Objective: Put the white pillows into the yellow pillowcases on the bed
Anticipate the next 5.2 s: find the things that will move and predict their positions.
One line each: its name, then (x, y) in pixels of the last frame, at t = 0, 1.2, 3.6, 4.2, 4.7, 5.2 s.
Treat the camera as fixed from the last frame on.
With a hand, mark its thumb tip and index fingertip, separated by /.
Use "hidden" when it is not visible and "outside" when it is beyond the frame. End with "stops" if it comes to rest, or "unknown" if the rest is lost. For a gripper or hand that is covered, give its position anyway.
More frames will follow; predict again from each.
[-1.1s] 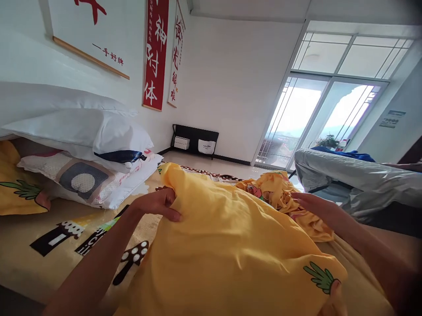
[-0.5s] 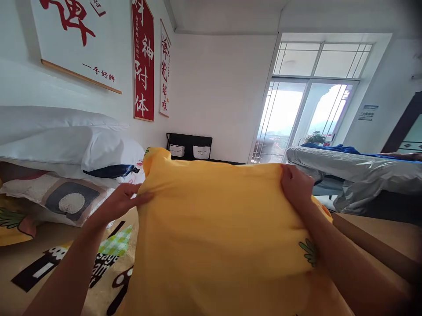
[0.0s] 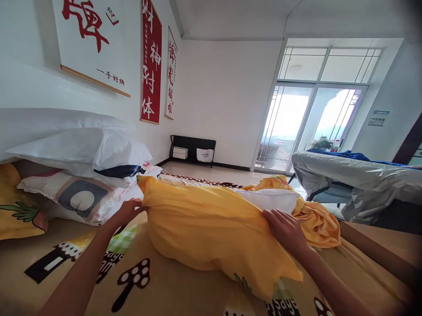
yellow pillowcase: (211, 230) (220, 242) (188, 263) (195, 268) (195, 258) (187, 249)
white pillow: (270, 201) (270, 201) (270, 201) (270, 201) (270, 201) (272, 234)
left hand: (148, 205)/(146, 211) (158, 184)/(145, 198) (159, 212)/(162, 211) (180, 217)/(185, 210) (224, 244)/(220, 245) (212, 224)/(207, 229)

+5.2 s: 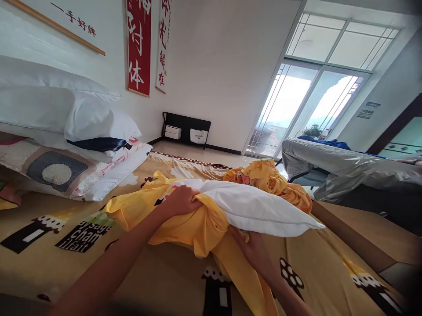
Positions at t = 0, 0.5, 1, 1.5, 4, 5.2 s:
yellow pillowcase: (175, 224) (161, 215) (149, 224) (143, 224) (206, 178) (202, 188)
white pillow: (257, 211) (254, 230) (241, 236) (228, 243) (216, 238) (221, 263)
left hand: (201, 201)/(195, 205) (213, 228)/(203, 230) (217, 285)/(204, 284) unknown
right hand: (231, 229)/(228, 229) (227, 264)/(223, 260) (243, 276)/(239, 272) (219, 202)/(222, 204) (215, 237)/(203, 227) (240, 197)/(234, 193)

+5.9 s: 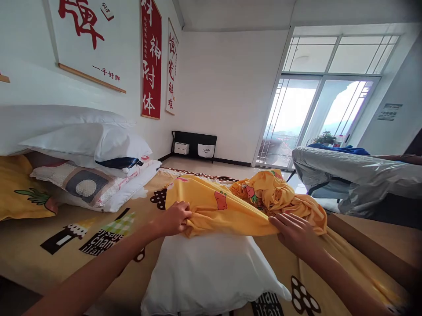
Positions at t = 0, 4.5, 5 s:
yellow pillowcase: (212, 207) (202, 187) (202, 187)
white pillow: (211, 270) (200, 217) (199, 226)
right hand: (282, 225)/(270, 226) (219, 206)/(222, 215) (197, 213)/(195, 220)

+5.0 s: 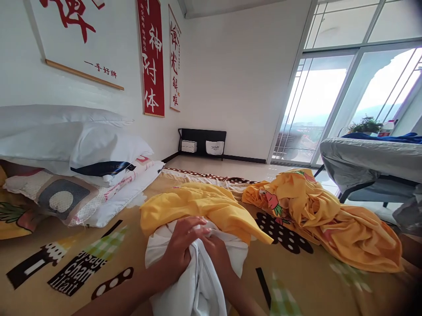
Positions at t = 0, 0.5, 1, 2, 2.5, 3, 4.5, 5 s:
white pillow: (196, 268) (194, 255) (192, 259) (198, 255) (199, 261) (205, 261) (229, 244) (221, 252)
left hand: (191, 236)/(205, 232) (182, 213)/(181, 212) unknown
right hand: (196, 241)/(193, 250) (206, 268)/(207, 237) (184, 275)/(174, 245) (197, 267)/(192, 249) (199, 261)/(193, 242) (208, 261)/(202, 240) (230, 234)/(224, 224) (217, 251)/(210, 242)

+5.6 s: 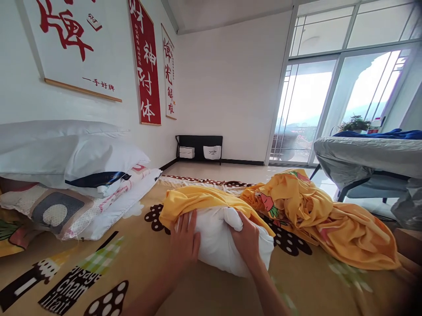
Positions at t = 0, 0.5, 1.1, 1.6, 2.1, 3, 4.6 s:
white pillow: (223, 239) (221, 239) (217, 223) (217, 233) (226, 241) stops
left hand: (197, 233)/(196, 211) (205, 241)/(210, 221) (200, 217)/(196, 202) (189, 209)/(191, 201) (204, 224)/(203, 226) (181, 245)/(182, 245) unknown
right hand: (234, 224)/(229, 215) (232, 220)/(233, 212) (216, 224)/(212, 208) (210, 233)/(206, 221) (209, 236)/(206, 227) (225, 230)/(220, 218) (198, 242)/(195, 236)

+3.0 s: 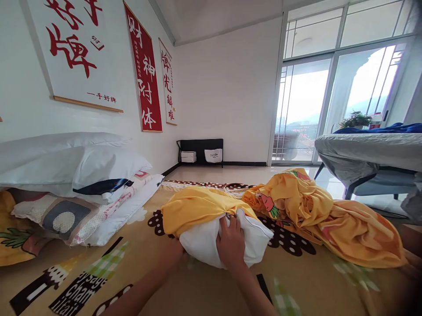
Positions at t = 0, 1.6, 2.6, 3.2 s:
yellow pillowcase: (198, 206) hidden (195, 215) (188, 209)
white pillow: (223, 239) (225, 241) (205, 257) (190, 258)
right hand: (224, 231)/(219, 219) (199, 244)/(195, 238) (195, 295)/(183, 271) (183, 271)/(177, 261)

